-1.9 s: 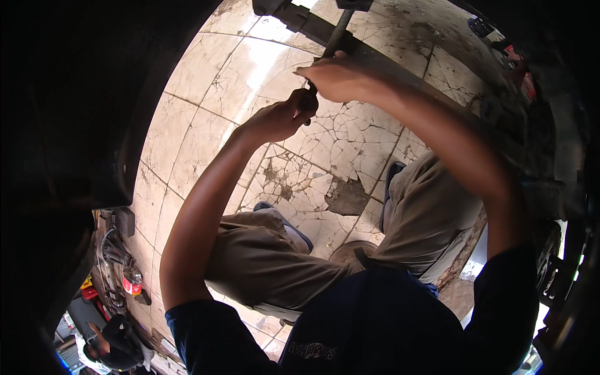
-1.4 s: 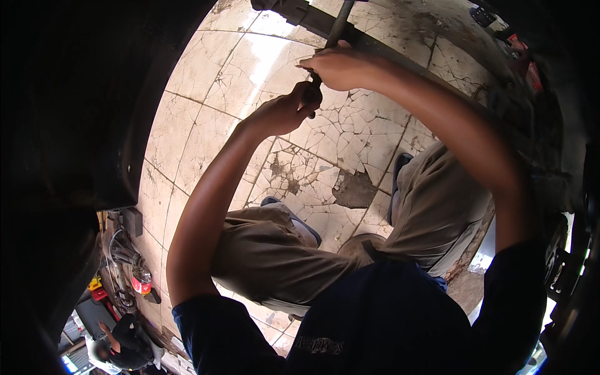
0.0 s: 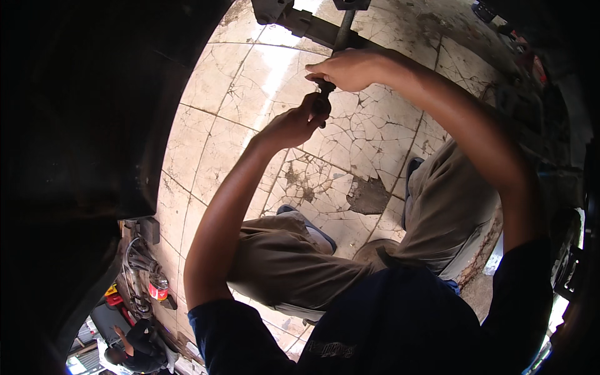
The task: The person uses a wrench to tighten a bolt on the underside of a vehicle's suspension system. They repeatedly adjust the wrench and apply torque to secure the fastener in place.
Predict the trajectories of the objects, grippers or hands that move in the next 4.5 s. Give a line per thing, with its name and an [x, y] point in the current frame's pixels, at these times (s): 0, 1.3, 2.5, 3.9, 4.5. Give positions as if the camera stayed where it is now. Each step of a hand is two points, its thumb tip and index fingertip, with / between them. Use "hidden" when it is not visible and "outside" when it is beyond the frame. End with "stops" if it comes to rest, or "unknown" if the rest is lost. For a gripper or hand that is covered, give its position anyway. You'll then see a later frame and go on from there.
steel tie rod with ball joint end: [338, 48] [334, 55] stops
small dark piece of sandpaper: [312, 76] [324, 63] [313, 76] [323, 61] [315, 72]
left hand: [323, 115]/[318, 101] [325, 119]/[313, 106] [328, 116]/[319, 108] [318, 124]/[311, 112] [296, 135]/[291, 120]

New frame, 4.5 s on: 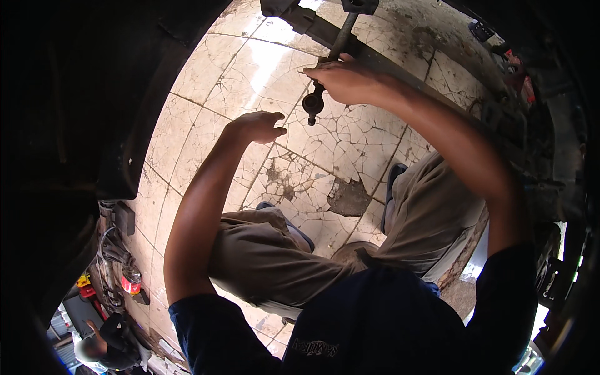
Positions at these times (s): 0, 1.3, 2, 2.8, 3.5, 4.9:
small dark piece of sandpaper: [312, 69] [301, 72] [298, 73] [307, 64] [292, 80] [297, 74]
left hand: [284, 131]/[280, 115] [279, 131]/[276, 118] [280, 130]/[277, 117] [279, 130]/[276, 117] [280, 129]/[277, 117] [306, 136]/[305, 125]
right hand: [326, 80]/[304, 70] [323, 82]/[299, 77] [324, 79]/[300, 74] [313, 84]/[306, 80] [309, 88]/[297, 85] [309, 88]/[302, 85]

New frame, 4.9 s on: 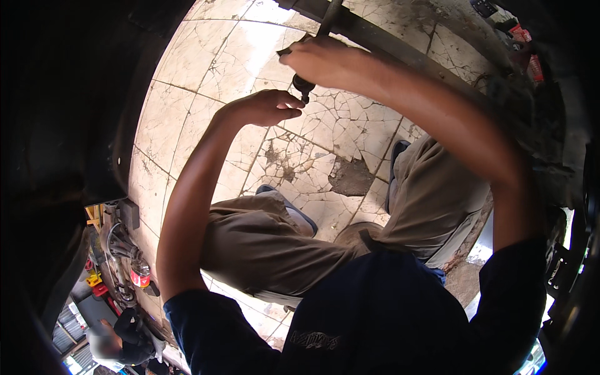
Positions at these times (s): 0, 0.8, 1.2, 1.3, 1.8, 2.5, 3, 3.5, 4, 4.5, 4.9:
steel tie rod with ball joint end: [321, 36] [325, 27] [326, 26] [326, 26] [330, 25] [325, 29] [323, 29] [322, 34] [326, 26] stops
left hand: [300, 114]/[299, 103] [305, 143]/[316, 114] [312, 140]/[317, 113] [311, 140]/[317, 113] [306, 118]/[314, 104] [276, 115]/[273, 103] [272, 115]/[269, 104] stops
right hand: [299, 64]/[292, 62] [312, 55]/[287, 55] [315, 52]/[286, 53] [314, 52]/[285, 52] [314, 54]/[292, 53] [306, 65]/[301, 63] [301, 62]/[300, 62] [304, 64]/[296, 64] [307, 59]/[295, 61] [308, 60]/[288, 58] [310, 54]/[288, 54]

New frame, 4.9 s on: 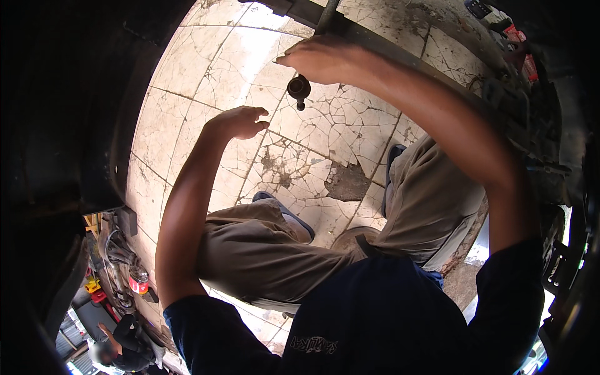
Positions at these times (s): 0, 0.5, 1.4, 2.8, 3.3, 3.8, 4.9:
steel tie rod with ball joint end: [320, 33] [320, 31] [319, 33] [302, 80] [302, 69] [305, 61] [373, 41]
small dark piece of sandpaper: [280, 59] [284, 55] [280, 62] hidden hidden hidden [346, 65]
left hand: [267, 125]/[264, 114] [267, 123]/[264, 112] [268, 124]/[264, 113] [277, 117]/[261, 92] [301, 69]/[295, 77] [305, 66]/[311, 78] [376, 93]/[369, 88]
right hand: [305, 61]/[283, 62] [308, 56]/[281, 59] [307, 60]/[280, 64] [285, 66]/[280, 65] [296, 60]/[284, 59] [313, 51]/[290, 49] [367, 76]/[345, 61]

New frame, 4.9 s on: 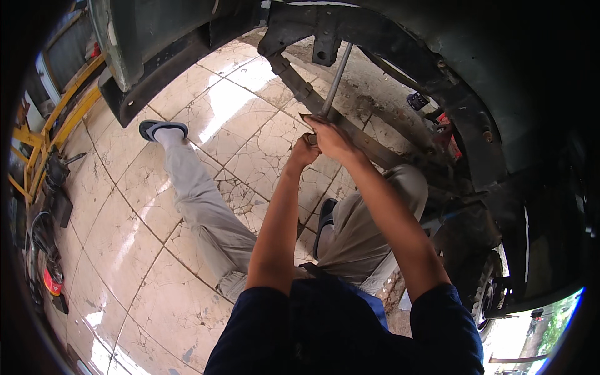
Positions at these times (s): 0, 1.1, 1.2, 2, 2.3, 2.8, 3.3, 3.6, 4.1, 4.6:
steel tie rod with ball joint end: [327, 105] [336, 99] [334, 98] [335, 94] [335, 94] [340, 93] [336, 93] stops
left hand: [320, 145]/[316, 142] [334, 141]/[322, 142] [332, 140]/[320, 141] [330, 136]/[320, 140] [333, 136]/[320, 136] [332, 136]/[322, 140] [332, 136]/[323, 143] [331, 136]/[319, 138] stops

